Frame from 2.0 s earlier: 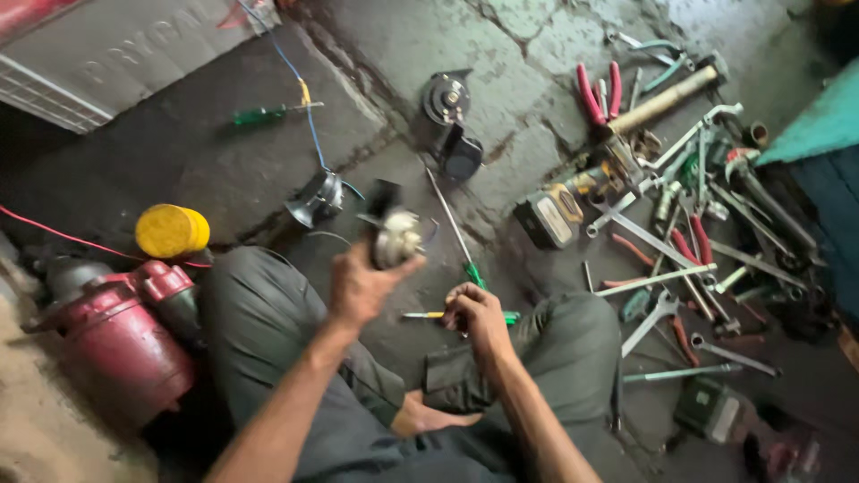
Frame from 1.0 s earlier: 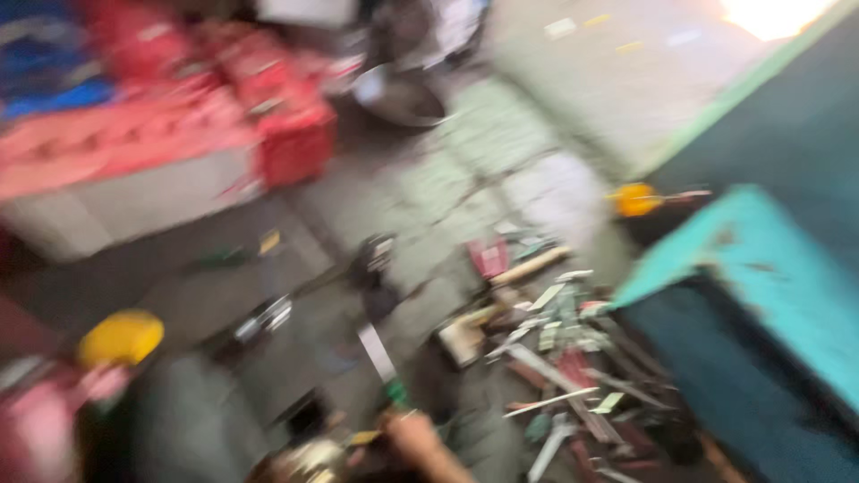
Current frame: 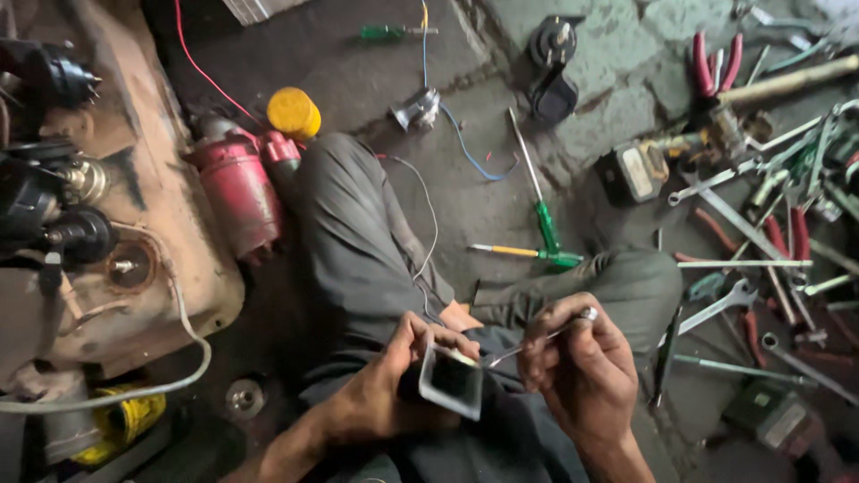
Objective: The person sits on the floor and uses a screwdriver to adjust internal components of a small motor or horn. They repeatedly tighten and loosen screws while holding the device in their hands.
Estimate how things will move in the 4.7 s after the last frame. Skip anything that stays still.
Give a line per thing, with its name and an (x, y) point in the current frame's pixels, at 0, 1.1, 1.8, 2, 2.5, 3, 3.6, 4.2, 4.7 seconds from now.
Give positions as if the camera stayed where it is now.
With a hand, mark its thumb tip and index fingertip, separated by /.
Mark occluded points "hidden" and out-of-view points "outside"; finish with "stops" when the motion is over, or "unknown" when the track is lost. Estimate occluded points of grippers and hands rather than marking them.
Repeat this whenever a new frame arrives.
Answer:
black snail horn with brass-coloured back: (446, 378) (473, 432) (473, 281) (496, 251) (480, 252) (476, 245) (481, 245) stops
small silver combination wrench: (537, 339) (522, 397) (500, 194) stops
long green-handled screwdriver with steel shaft: (536, 188) (536, 188) (536, 184) (539, 187) (589, 222) (514, 214) stops
green-handled screwdriver with yellow shaft: (526, 254) (526, 254) (526, 254) (526, 254) (526, 254) (536, 270) (541, 256) (542, 251) (543, 248)
left hand: (453, 420)/(441, 350) (451, 446)/(493, 391) (492, 293)/(489, 275) (510, 252)/(506, 238) (499, 251)/(498, 238) (494, 242)/(492, 232) (498, 244)/(496, 235) stops
right hand: (593, 323)/(556, 321) (537, 407)/(521, 400) (532, 234)/(566, 223) (539, 243)/(558, 234) (584, 276)/(591, 243) (545, 278)/(559, 286) (554, 287)/(561, 270) (553, 281)/(564, 270) (556, 280)/(566, 272)

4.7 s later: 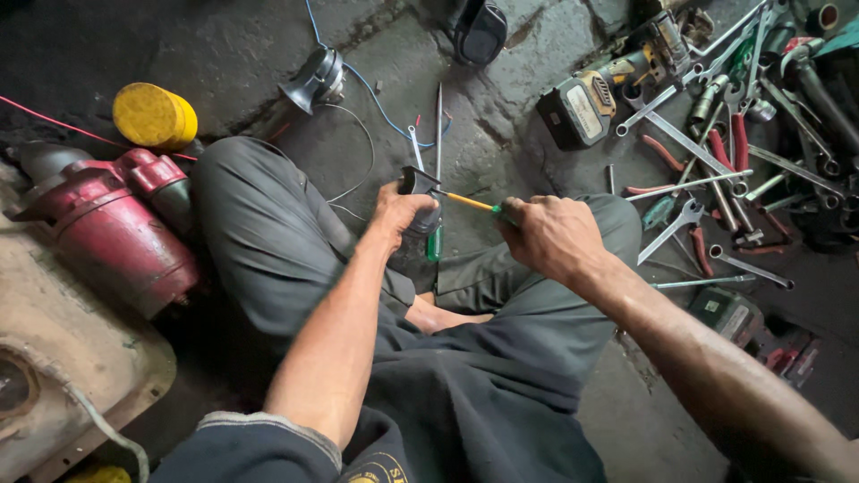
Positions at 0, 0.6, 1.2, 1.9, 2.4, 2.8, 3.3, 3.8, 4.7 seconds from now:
black snail horn with brass-coloured back: (420, 200) (429, 203) (433, 206) (434, 209) (435, 208) (429, 207) (414, 217) (405, 239) (379, 149)
green-handled screwdriver with yellow shaft: (481, 205) (479, 203) (482, 197) (485, 199) (486, 199) (485, 197) (518, 130) (662, 118) (480, 139)
left hand: (437, 198)/(436, 185) (442, 206)/(440, 194) (448, 211)/(443, 200) (448, 213)/(444, 204) (448, 214)/(444, 204) (445, 209)/(440, 201) (427, 237)/(422, 194) (434, 253)/(422, 199) (326, 140)/(370, 104)
right hand: (502, 226)/(511, 214) (514, 220)/(495, 184) (518, 204)/(522, 187) (517, 206)/(530, 201) (500, 219)/(524, 208) (501, 219)/(517, 218) (505, 205)/(490, 187) (576, 175)/(556, 176) (455, 180)/(442, 184)

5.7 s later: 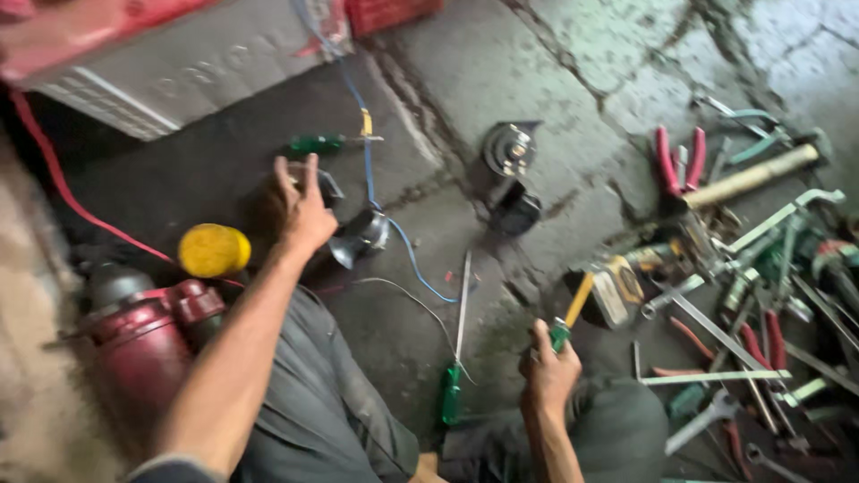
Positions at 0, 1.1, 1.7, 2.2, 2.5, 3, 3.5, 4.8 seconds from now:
black snail horn with brass-coloured back: (303, 192) hidden (266, 186) stops
black snail horn with round metal back: (513, 211) (467, 265) outside outside outside outside outside outside
green-handled screwdriver with yellow shaft: (576, 306) (539, 288) (511, 311) stops
thin grey wire spliced to a red lead: (423, 306) (423, 306) (423, 306) (370, 275) (329, 355) (288, 399) (281, 408) (288, 407)
left hand: (332, 208)/(311, 149) (453, 249)/(434, 220) outside/(250, 403) outside/(210, 409) (251, 482)/(181, 390) outside/(125, 418) outside/(155, 427) outside/(144, 441)
right hand: (542, 324)/(540, 336) (502, 323)/(531, 280) (333, 427)/(334, 365) (310, 345)/(304, 337) (350, 419)/(348, 407) outside outside outside

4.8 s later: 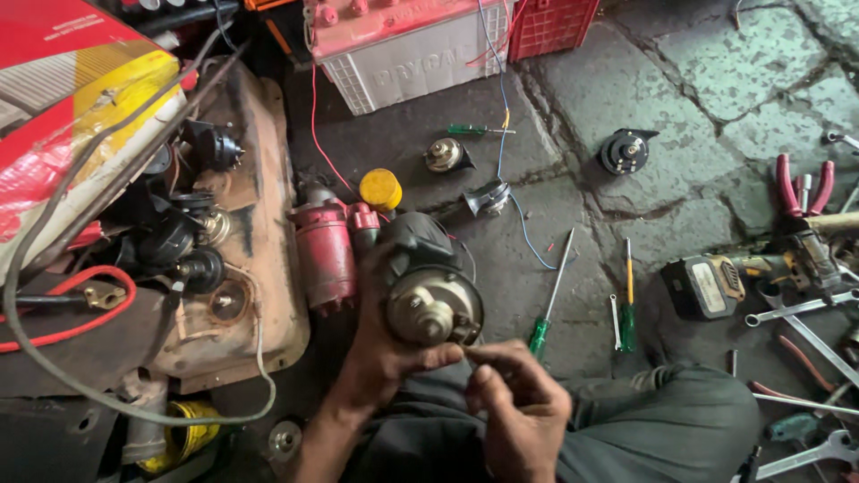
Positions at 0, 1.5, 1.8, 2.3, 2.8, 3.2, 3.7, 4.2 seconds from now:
black snail horn with round metal back: (434, 306) (464, 291) (463, 285) (482, 288) (507, 298) stops
blue electrical wire: (499, 177) (499, 177) (499, 177) (549, 165) (527, 176) (520, 174) stops
thin grey wire spliced to a red lead: (474, 267) hidden (519, 229) (497, 222) (471, 239) stops
left hand: (454, 355)/(401, 246) (470, 335)/(442, 252) (469, 330)/(444, 248) (483, 332)/(460, 247) (519, 356)/(479, 254) (514, 352)/(468, 253) stops
right hand: (480, 366)/(472, 357) (552, 302)/(542, 294) (586, 263)/(600, 256) (651, 244)/(647, 250) (551, 364)/(568, 352) (547, 355)/(561, 345) stops

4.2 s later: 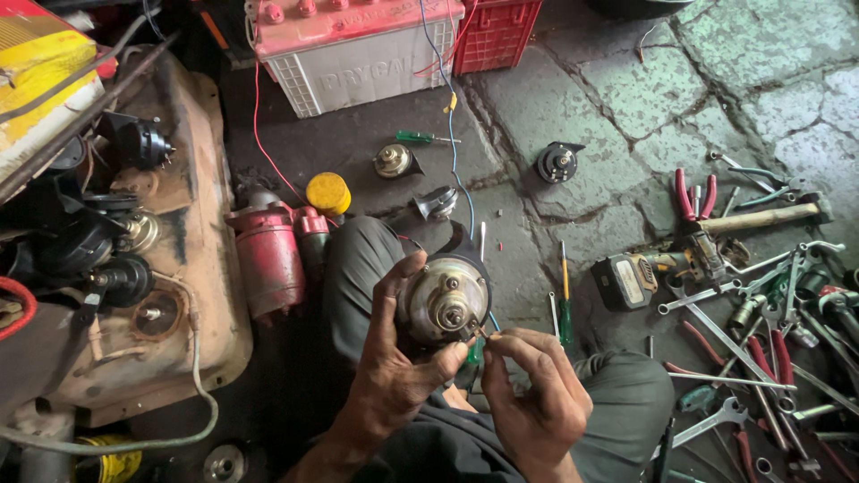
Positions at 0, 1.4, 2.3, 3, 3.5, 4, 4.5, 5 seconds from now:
black snail horn with round metal back: (447, 298) (445, 300) (486, 304) (490, 309) (491, 310) stops
green-handled screwdriver with yellow shaft: (565, 293) (565, 293) (570, 304) (533, 345) (533, 348) (534, 345) (536, 344) (545, 342)
blue electrical wire: (460, 184) (459, 189) (441, 207) stops
thin grey wire spliced to a red lead: (413, 244) (418, 244) (435, 268) stops
left hand: (461, 352)/(418, 258) (460, 348)/(418, 262) (480, 328)/(492, 284) (482, 333)/(500, 290) stops
right hand: (492, 346)/(507, 340) (490, 347)/(500, 339) (564, 335)/(579, 334) (546, 392)/(553, 378) (546, 396)/(553, 382) (546, 393)/(555, 376) (548, 404)/(559, 366) (566, 391)/(574, 369)

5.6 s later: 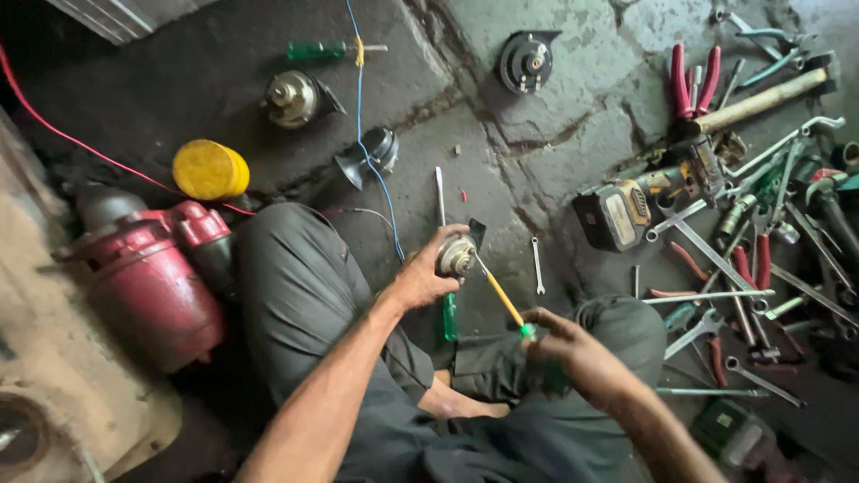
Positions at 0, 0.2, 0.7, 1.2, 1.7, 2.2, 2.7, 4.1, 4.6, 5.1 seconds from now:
black snail horn with round metal back: (458, 254) (427, 226) (341, 223) (364, 217) (446, 279) (465, 313) (454, 315) stops
green-handled screwdriver with yellow shaft: (509, 306) (515, 297) (446, 237) (519, 207) (590, 327) (565, 323) (539, 336) (567, 330) (576, 311) (571, 309)
blue electrical wire: (364, 152) (364, 152) (369, 154) (379, 158) (399, 167) (415, 189) (406, 194) (400, 203) (386, 192) (386, 188)
thin grey wire spliced to a red lead: (380, 216) (376, 213) (370, 217) (360, 222) (344, 231) (350, 269) (345, 272) (350, 266) (349, 260) (349, 257)
left hand: (455, 283)/(462, 229) (434, 265)/(420, 200) (334, 268)/(304, 203) (363, 239)/(329, 169) (446, 357)/(407, 223) (484, 383)/(433, 248) (478, 384)/(425, 247) (475, 379)/(425, 253) (477, 368)/(435, 259) (476, 365)/(431, 257)
right hand: (534, 334)/(525, 328) (491, 329)/(500, 315) (426, 252)/(428, 253) (497, 228)/(501, 216) (541, 348)/(558, 326) (512, 357)/(528, 343) (499, 361)/(518, 347) (513, 360)/(523, 339) (514, 337)/(520, 328) (507, 333)/(513, 327)

